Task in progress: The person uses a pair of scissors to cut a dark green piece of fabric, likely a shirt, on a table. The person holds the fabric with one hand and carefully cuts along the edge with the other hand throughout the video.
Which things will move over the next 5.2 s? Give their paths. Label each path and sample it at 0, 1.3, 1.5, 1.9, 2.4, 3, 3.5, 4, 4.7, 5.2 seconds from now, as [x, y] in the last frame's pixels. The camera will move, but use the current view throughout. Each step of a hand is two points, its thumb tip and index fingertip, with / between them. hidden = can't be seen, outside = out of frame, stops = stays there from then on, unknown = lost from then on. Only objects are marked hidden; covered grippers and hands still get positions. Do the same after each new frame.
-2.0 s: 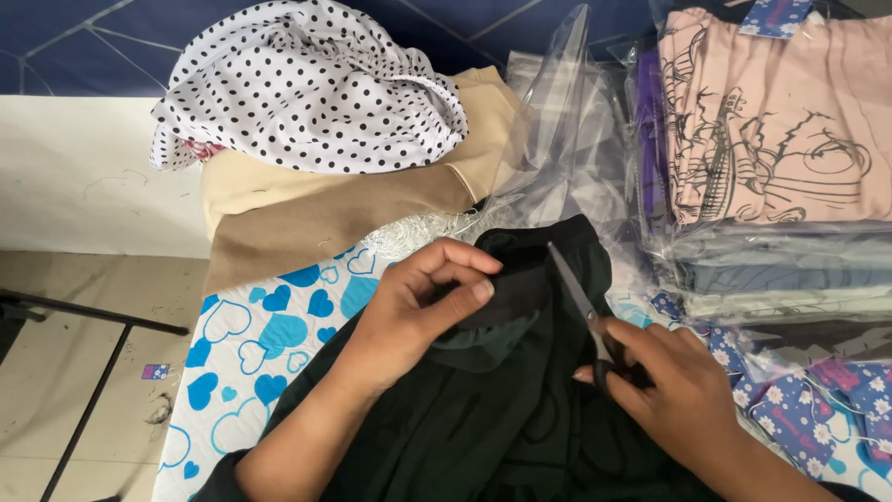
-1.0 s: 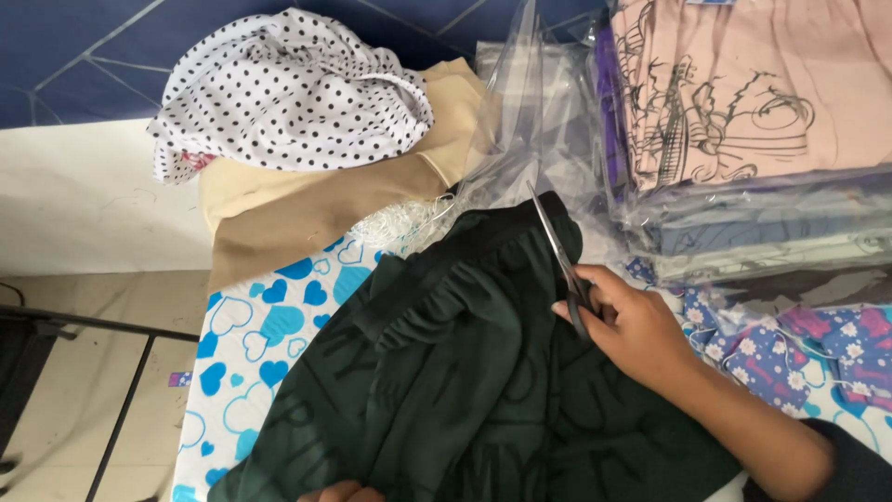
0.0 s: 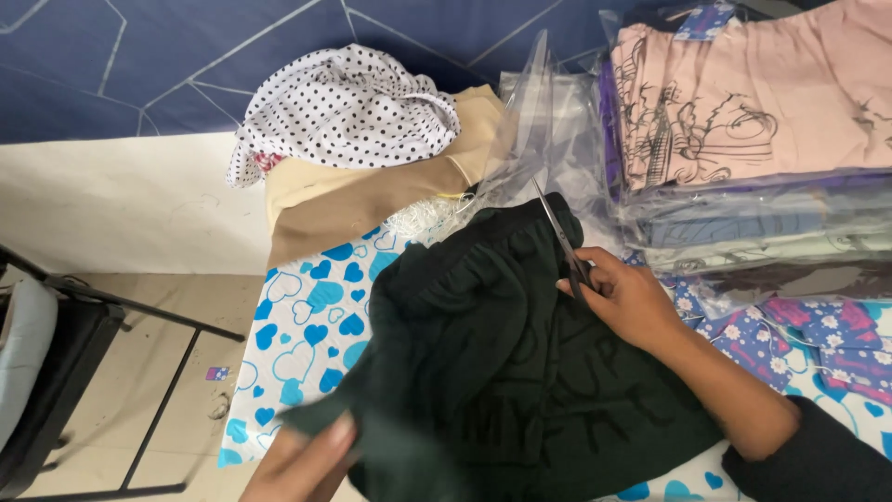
black-handled scissors: [569, 254] [563, 220] [535, 255] [542, 255] [556, 251] [553, 266] [553, 256] [570, 248] [602, 250] [619, 236]
dark green printed shorts: [509, 363] [513, 333] [504, 325] [496, 316] [489, 309] [488, 317] [491, 319] [494, 320] [520, 344] [519, 333]
left hand: [408, 318]/[474, 369] [479, 191]/[496, 204] [478, 188]/[487, 210] [479, 196]/[491, 196] [480, 197]/[481, 166] [478, 197]/[479, 175] [476, 201]/[475, 182] [475, 199]/[474, 182] [542, 275]/[541, 252] [488, 206]/[496, 220]
right hand: [573, 285]/[572, 258] [543, 274]/[561, 235] [545, 291]/[555, 259] [555, 279]/[551, 261] [576, 272]/[568, 260] [561, 286]/[568, 258] [576, 271]/[571, 253] [565, 277]/[578, 259] [565, 283]/[583, 257] [586, 255]/[605, 219]

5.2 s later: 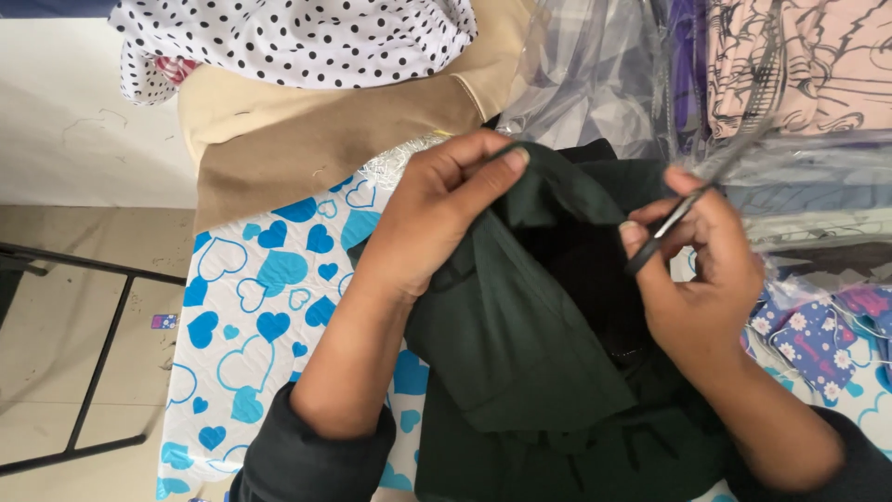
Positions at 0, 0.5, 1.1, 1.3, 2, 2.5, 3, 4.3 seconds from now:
black-handled scissors: [690, 202] [583, 219] [581, 216] [580, 221] [579, 219] [580, 220] [577, 223] [587, 208]
left hand: [523, 159]/[532, 180] [500, 143]/[506, 163] [498, 144]/[499, 146] [501, 145]/[501, 148] [508, 151]/[506, 150] [517, 157]/[512, 153] [533, 173]/[529, 160] [503, 145]/[498, 135]
right hand: [636, 225]/[672, 177] [601, 269]/[594, 225] [600, 261]/[591, 226] [588, 267]/[588, 232] [591, 271]/[586, 241] [581, 273]/[585, 240] [577, 278]/[584, 234] [605, 266]/[595, 228]

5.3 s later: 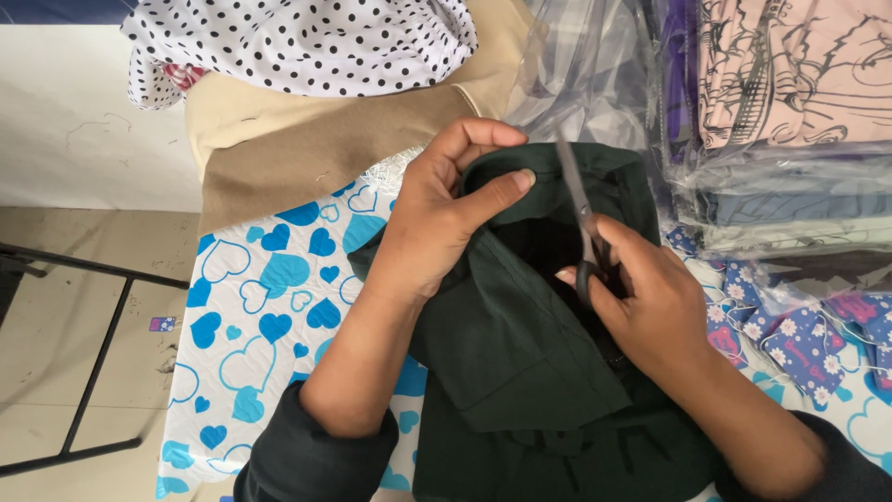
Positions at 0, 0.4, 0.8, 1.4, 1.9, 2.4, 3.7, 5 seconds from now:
black-handled scissors: [584, 216] [578, 219] [579, 216] [573, 221] [577, 217] [572, 223] [610, 240] [682, 188]
left hand: [528, 179]/[520, 144] [523, 172]/[520, 139] [525, 175]/[520, 141] [519, 173]/[514, 139] [522, 173]/[517, 140] [526, 175]/[523, 144] [506, 166]/[494, 113] [581, 247]/[564, 257]
right hand: [570, 269]/[589, 223] [556, 281]/[583, 224] [578, 261]/[591, 231] [558, 276]/[582, 232] [578, 264]/[590, 235] [553, 285]/[578, 234] [562, 311]/[572, 264] [603, 256]/[623, 227]

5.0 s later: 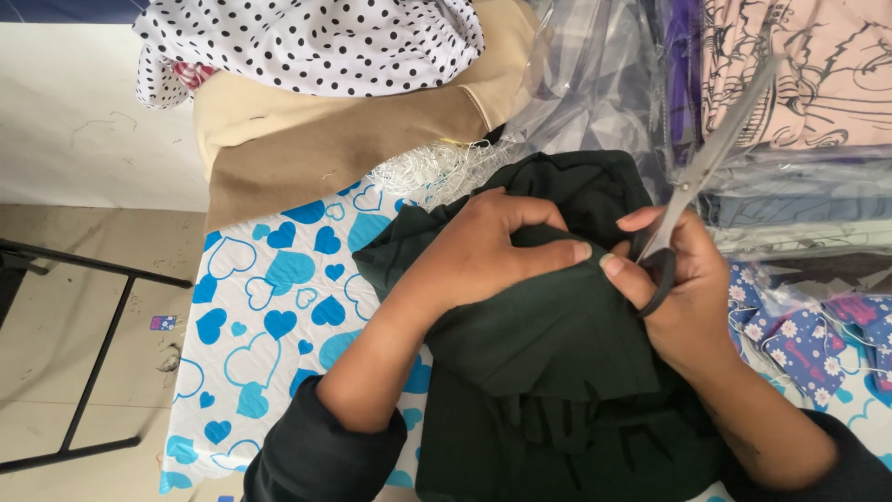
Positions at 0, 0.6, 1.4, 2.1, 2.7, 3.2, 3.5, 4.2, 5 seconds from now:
black-handled scissors: [686, 191] [563, 256] [562, 235] [575, 228] [586, 232] [565, 232] stops
left hand: [585, 248]/[568, 259] [525, 163]/[518, 190] [505, 148]/[512, 183] [513, 152]/[492, 199] [520, 158]/[506, 204] [517, 158]/[519, 197] [513, 158]/[519, 188] [501, 146]/[510, 174] [504, 146]/[513, 171]
right hand: [606, 259]/[626, 230] [566, 294]/[582, 247] [565, 275]/[577, 244] [568, 287]/[579, 246] [565, 292]/[584, 240] [572, 279]/[579, 230] [586, 271]/[581, 236] [570, 281]/[579, 234] [567, 283]/[577, 235]

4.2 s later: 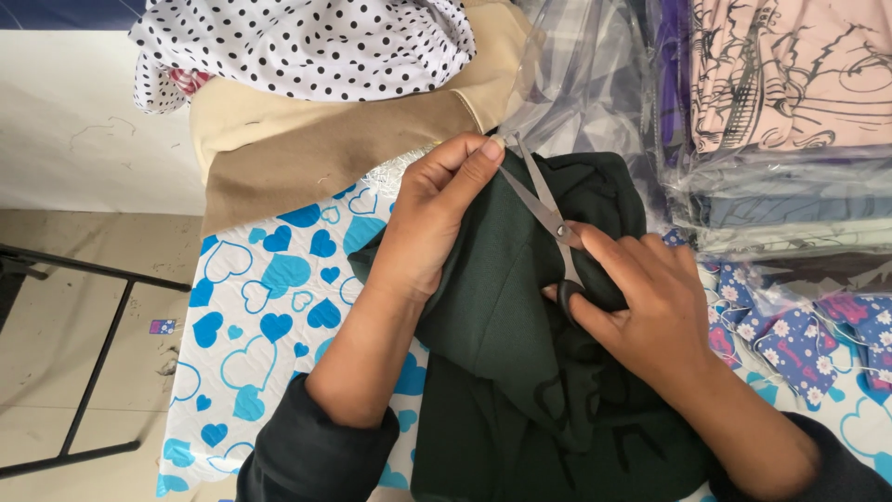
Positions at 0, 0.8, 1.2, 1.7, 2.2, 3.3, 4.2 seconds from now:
black-handled scissors: [562, 231] [562, 232] [559, 226] [558, 233] [606, 202] [690, 203] [694, 210]
left hand: [496, 147]/[506, 175] [499, 147]/[508, 171] [498, 149]/[503, 176] [501, 149]/[510, 176] [509, 150]/[515, 179] [460, 139]/[482, 165] [557, 217]/[565, 213]
right hand: [567, 281]/[576, 234] [564, 282]/[574, 235] [568, 279]/[571, 243] [567, 282]/[570, 246] [572, 273]/[583, 225] [598, 257]/[634, 213] [602, 258]/[633, 225]

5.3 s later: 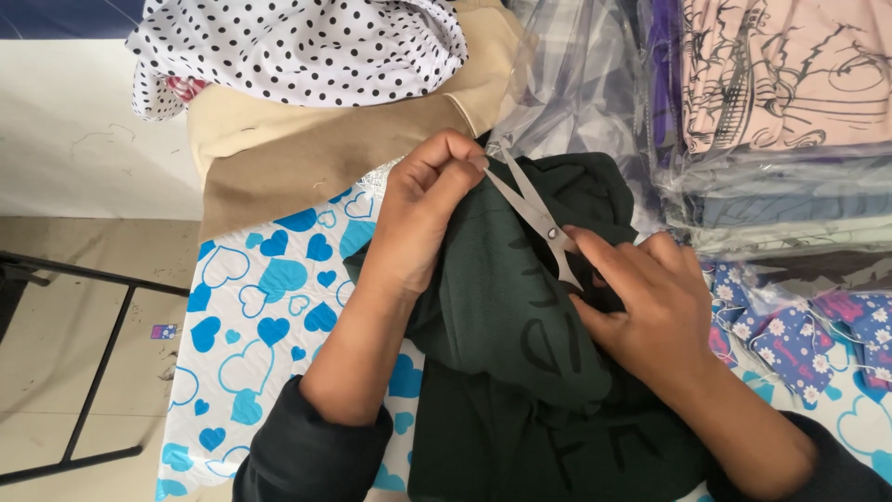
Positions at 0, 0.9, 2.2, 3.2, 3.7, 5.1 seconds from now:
black-handled scissors: [552, 234] [554, 228] [650, 208] [692, 220] [570, 236] [555, 232]
left hand: [478, 163]/[483, 177] [480, 156]/[484, 168] [478, 164]/[488, 176] [554, 219]/[556, 221] [497, 151]/[505, 186] [492, 153]/[506, 173]
right hand: [568, 271]/[573, 239] [567, 275]/[568, 242] [601, 251]/[625, 214] [612, 247]/[650, 211] [586, 281]/[583, 243] [588, 282]/[575, 237]

